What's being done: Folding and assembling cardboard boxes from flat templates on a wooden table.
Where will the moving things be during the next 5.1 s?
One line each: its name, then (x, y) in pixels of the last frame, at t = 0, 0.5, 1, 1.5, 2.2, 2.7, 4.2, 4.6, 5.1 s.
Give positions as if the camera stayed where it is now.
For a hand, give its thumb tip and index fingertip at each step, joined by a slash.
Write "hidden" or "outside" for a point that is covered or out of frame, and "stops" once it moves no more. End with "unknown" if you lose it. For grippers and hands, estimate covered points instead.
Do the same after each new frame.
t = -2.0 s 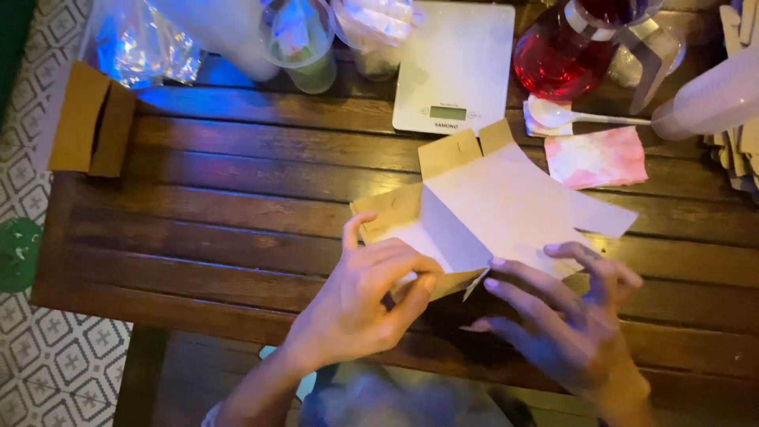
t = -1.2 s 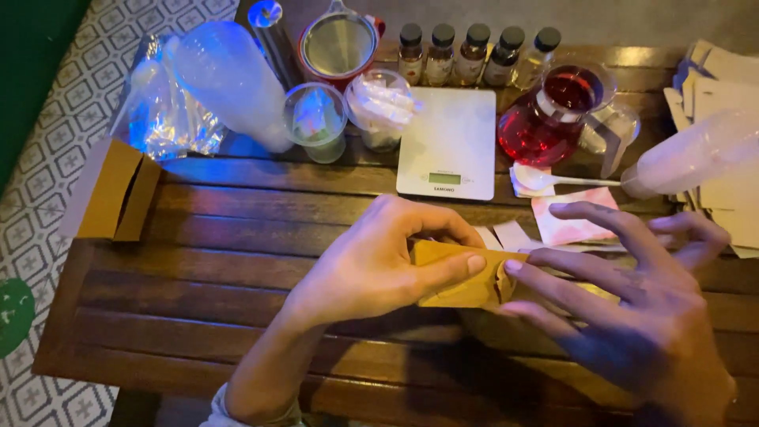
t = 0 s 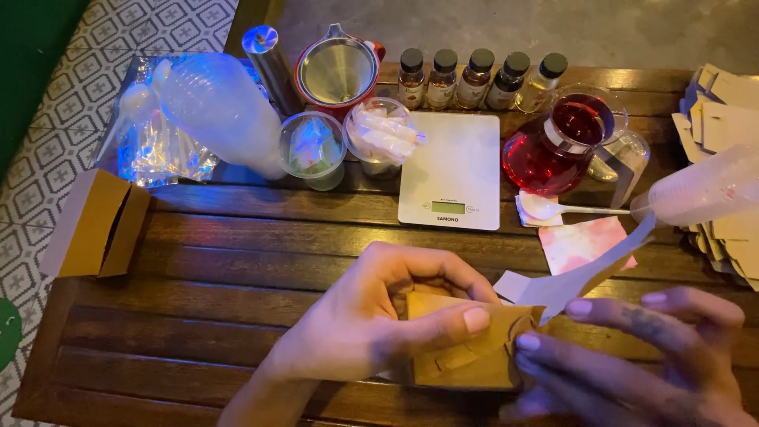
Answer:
kraft cardboard box template: (504, 314) (500, 289) (504, 277) (491, 274) (492, 273) (492, 275) (493, 295) (493, 296) (490, 301)
left hand: (481, 321)/(489, 317) (479, 299)/(487, 295) (487, 288)/(496, 278) (482, 286)/(492, 282) (488, 289)/(499, 278) (485, 281)/(504, 276) (488, 313)/(502, 305) stops
right hand: (519, 393)/(520, 360) (534, 316)/(552, 291) (561, 298)/(546, 282) (541, 322)/(523, 293) (544, 318)/(523, 300) (543, 333)/(504, 317) (515, 379)/(502, 338) (502, 375)/(501, 340) (501, 357)/(499, 336)

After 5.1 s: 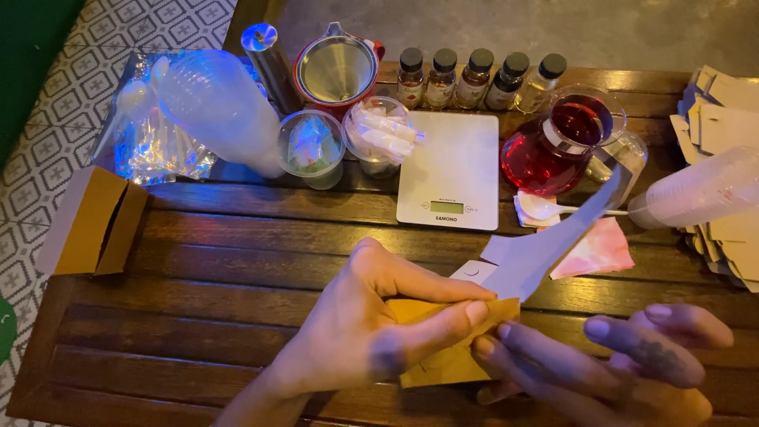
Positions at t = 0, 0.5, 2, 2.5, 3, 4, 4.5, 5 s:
kraft cardboard box template: (489, 302) (488, 303) (466, 327) (447, 319) (454, 326) (434, 346) (424, 333) (444, 336)
left hand: (482, 309)/(499, 309) (484, 315)/(503, 314) (475, 403)/(488, 388) (494, 415)/(482, 378) (387, 361)/(369, 330) (319, 415)/(333, 391) (332, 399)/(347, 391) (366, 419)/(378, 404)
right hand: (499, 358)/(498, 337) (502, 341)/(507, 337) (529, 425)/(513, 382) (497, 385)/(491, 370) (479, 384)/(492, 385) (532, 326)/(512, 311) (437, 418)/(450, 382) outside/(432, 426)

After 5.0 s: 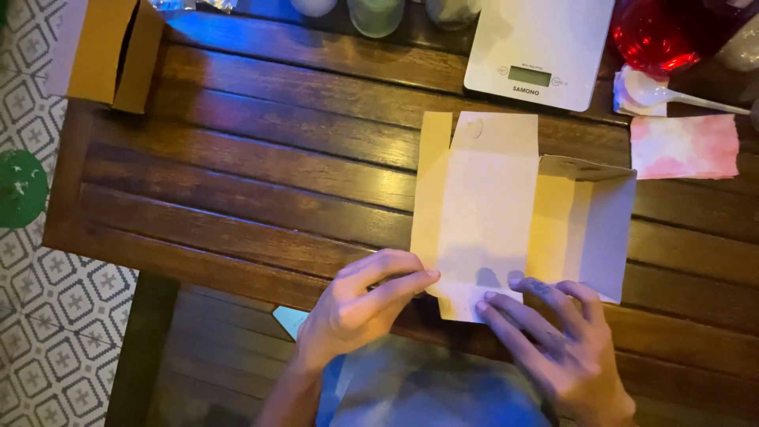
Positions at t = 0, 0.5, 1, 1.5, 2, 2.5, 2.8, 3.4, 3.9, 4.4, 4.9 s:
kraft cardboard box template: (516, 216) (526, 214) (558, 221) (603, 220) (573, 223) (570, 225) (569, 222) (564, 213) (552, 210) (548, 211) (552, 194)
left hand: (415, 287)/(433, 273) (443, 287)/(446, 280) (531, 270)/(547, 248) (597, 250)/(638, 191) (591, 276)/(624, 239) (587, 281)/(646, 241) (571, 287)/(656, 259) (549, 275)/(651, 240) (546, 269)/(642, 251) (603, 260)/(679, 231) (681, 251)/(725, 221)
right hand: (504, 322)/(482, 305) (524, 335)/(499, 307) (569, 359)/(549, 318) (632, 326)/(608, 305) (596, 330)/(585, 327) (599, 325)/(588, 319) (614, 349)/(598, 318) (616, 330)/(582, 308) (589, 346)/(569, 303) (553, 320)/(561, 306) (548, 298)/(532, 297)

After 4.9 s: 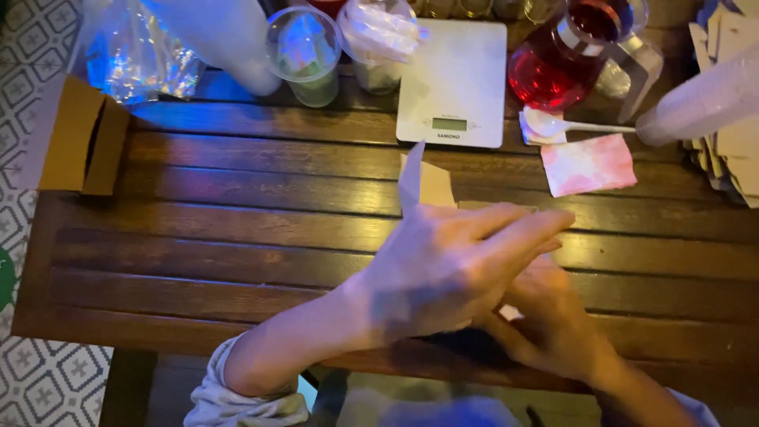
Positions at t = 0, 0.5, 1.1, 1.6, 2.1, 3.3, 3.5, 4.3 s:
kraft cardboard box template: (457, 219) (462, 263) (446, 265) (399, 274) (374, 249) (395, 198) (397, 191) (410, 188)
left hand: (544, 251)/(565, 224) (482, 242)/(477, 201) (431, 289)/(437, 220) (316, 310)/(334, 294) (372, 352)/(372, 356) (413, 265)/(421, 261) (428, 253)/(421, 255) (454, 218)/(444, 231)
right hand: (474, 308)/(468, 310) (477, 336)/(474, 333) (449, 365)/(450, 356) (453, 354)/(428, 360) (534, 267)/(443, 232) (484, 289)/(473, 254) (492, 256)/(481, 247) (512, 241)/(510, 226)

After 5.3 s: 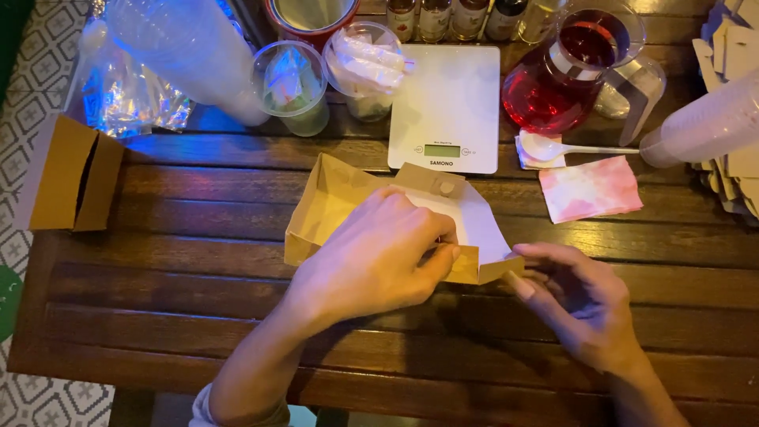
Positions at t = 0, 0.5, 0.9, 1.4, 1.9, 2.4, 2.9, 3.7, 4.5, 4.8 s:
kraft cardboard box template: (401, 219) (400, 217) (387, 224) (369, 239) (382, 248) (384, 250) (383, 261) (379, 264) (374, 267) (373, 270)
left hand: (449, 247)/(428, 260) (450, 254)/(431, 266) (460, 281)/(447, 281) (467, 273)/(448, 278) (451, 280)/(441, 281) (441, 284)/(447, 284) (444, 296)/(430, 318) (449, 297)/(451, 308) (433, 308)/(436, 315) (445, 296)/(440, 307)
right hand: (519, 294)/(521, 254) (528, 270)/(534, 235) (494, 272)/(477, 253) (470, 293)/(468, 274) (513, 328)/(478, 300) (519, 330)/(492, 307) (503, 347)/(478, 322) (501, 330)/(469, 314) (478, 327)/(466, 313) (474, 320)/(468, 305)

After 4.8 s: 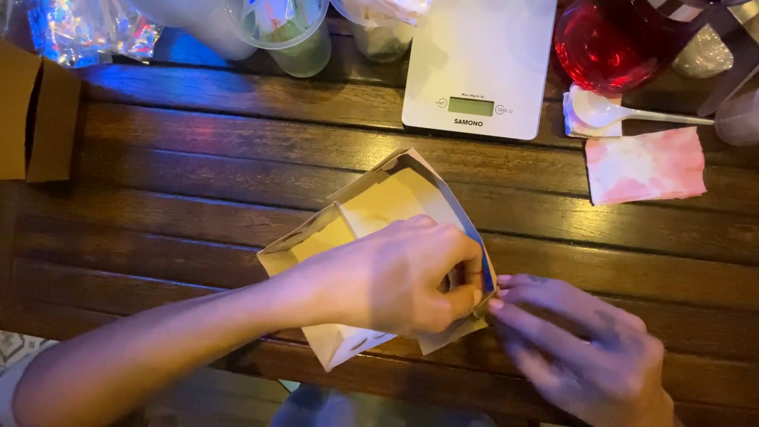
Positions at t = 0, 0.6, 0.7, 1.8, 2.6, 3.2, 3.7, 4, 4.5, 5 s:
kraft cardboard box template: (379, 255) (374, 258) (374, 258) (370, 258) (368, 252) (371, 262) (378, 262) (378, 273) (384, 267) (438, 277)
left hand: (466, 296)/(458, 305) (446, 294)/(448, 316) (449, 294)/(452, 316) (453, 283)/(450, 302) (436, 318)/(462, 321) (444, 318)/(461, 304) (388, 322)/(392, 280) (315, 310)/(276, 222) (340, 366)/(272, 262) (367, 348)/(362, 338)
right hand: (497, 324)/(492, 307) (544, 299)/(500, 298) (547, 310)/(500, 300) (499, 319)/(488, 306) (494, 311)/(484, 300) (511, 290)/(493, 274) (457, 325)/(462, 293) (469, 294)/(477, 301) (508, 293)/(503, 237) (516, 244)/(522, 200)

